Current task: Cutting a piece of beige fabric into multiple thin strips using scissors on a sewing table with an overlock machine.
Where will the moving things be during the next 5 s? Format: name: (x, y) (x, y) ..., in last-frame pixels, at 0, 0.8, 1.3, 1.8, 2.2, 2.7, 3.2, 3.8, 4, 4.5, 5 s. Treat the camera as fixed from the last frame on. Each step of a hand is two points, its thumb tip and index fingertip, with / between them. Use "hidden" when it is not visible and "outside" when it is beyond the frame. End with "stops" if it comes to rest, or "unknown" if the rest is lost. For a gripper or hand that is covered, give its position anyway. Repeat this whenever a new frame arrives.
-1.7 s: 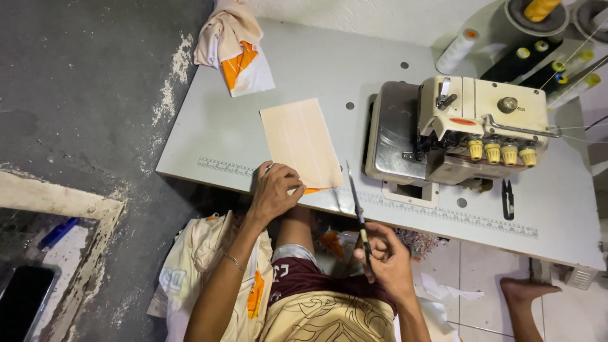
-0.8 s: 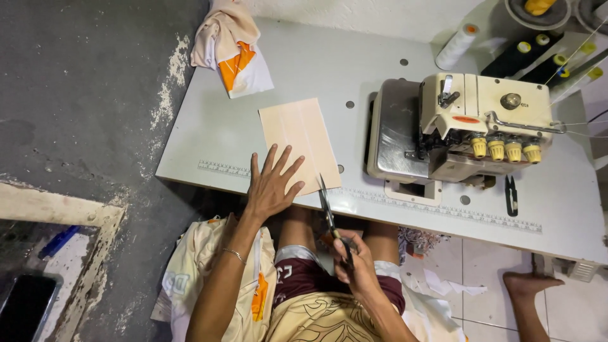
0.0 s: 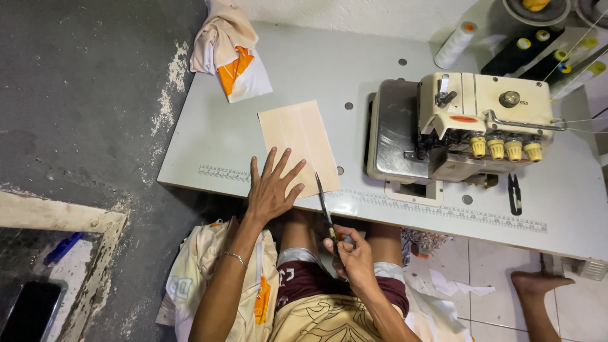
black-handled scissors: (327, 217) (322, 201) (316, 184) (316, 181) (314, 175) (309, 161) (308, 148) (306, 139) (304, 136) (305, 138) (329, 182)
left hand: (302, 184)/(304, 160) (302, 185)/(292, 151) (303, 186)/(290, 150) (303, 185)/(287, 150) (302, 186)/(287, 151) (299, 186)/(287, 150) (303, 187)/(297, 158) (305, 187)/(297, 161) (305, 187)/(296, 162) (304, 187)/(296, 161) (300, 179)/(294, 154)
right hand: (326, 240)/(331, 229) (320, 219)/(328, 214) (315, 200)/(322, 199) (315, 196)/(321, 195) (310, 188)/(316, 183) (306, 173)/(315, 173) (307, 159)/(315, 163) (302, 149)/(313, 153) (300, 146)/(311, 149) (300, 150)/(312, 147) (331, 204)/(336, 193)

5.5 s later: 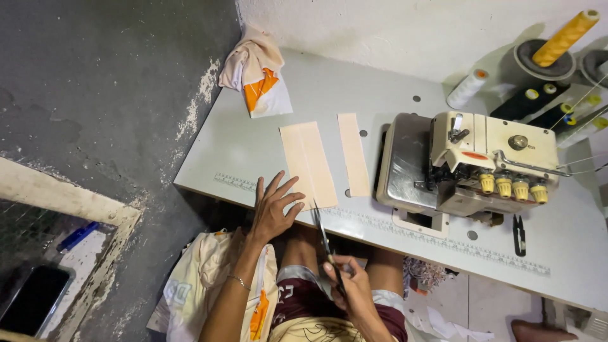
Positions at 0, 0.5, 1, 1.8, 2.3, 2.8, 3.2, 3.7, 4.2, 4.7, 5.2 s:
black-handled scissors: (325, 243) (323, 231) (321, 223) (318, 204) (317, 202) (313, 189) (311, 179) (308, 173) (306, 167) (303, 154) (325, 187)
beige fabric piece: (309, 166) (308, 167) (308, 166) (309, 169) (309, 168) (307, 168) (307, 167) (306, 167) (305, 167) (304, 166) (288, 161)
left hand: (302, 205)/(304, 200) (301, 206)/(301, 195) (301, 206)/(300, 188) (303, 208)/(302, 195) (300, 176)/(292, 159) (299, 176)/(287, 156) (299, 176)/(287, 156) (299, 176)/(287, 156) (297, 177)/(287, 156) (295, 177)/(286, 155) (284, 166)/(281, 147)
right hand: (327, 266)/(333, 263) (320, 253)/(328, 249) (321, 242)/(328, 241) (316, 217)/(322, 221) (314, 215)/(322, 217) (309, 202)/(318, 204) (306, 189)/(315, 195) (303, 181)/(313, 187) (301, 175)/(310, 179) (299, 164)/(308, 168) (326, 210)/(332, 198)

